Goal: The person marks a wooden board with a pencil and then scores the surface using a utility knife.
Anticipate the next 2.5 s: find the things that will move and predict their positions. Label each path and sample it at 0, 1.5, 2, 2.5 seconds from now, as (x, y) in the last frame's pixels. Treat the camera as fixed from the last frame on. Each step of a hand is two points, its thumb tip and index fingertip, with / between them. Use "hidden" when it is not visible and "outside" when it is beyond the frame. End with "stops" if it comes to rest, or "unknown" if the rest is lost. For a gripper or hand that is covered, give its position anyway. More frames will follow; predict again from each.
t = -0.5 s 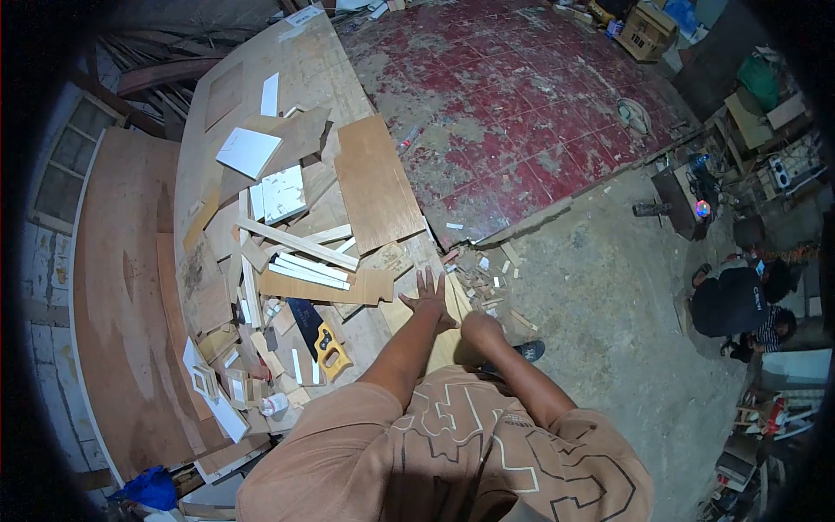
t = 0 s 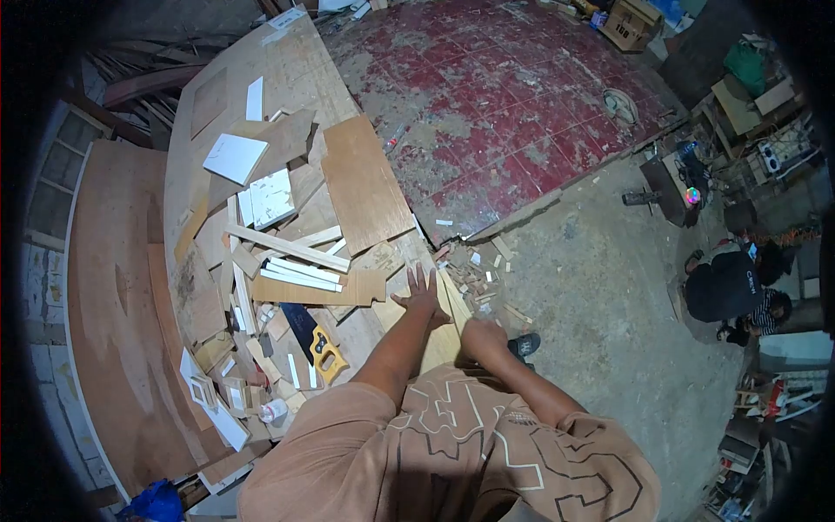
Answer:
utility knife: (466, 326) (460, 298) (458, 293) (461, 300)
right hand: (470, 331)/(471, 333) (459, 313)/(464, 312) (458, 309)/(462, 306) (460, 313)/(466, 313)

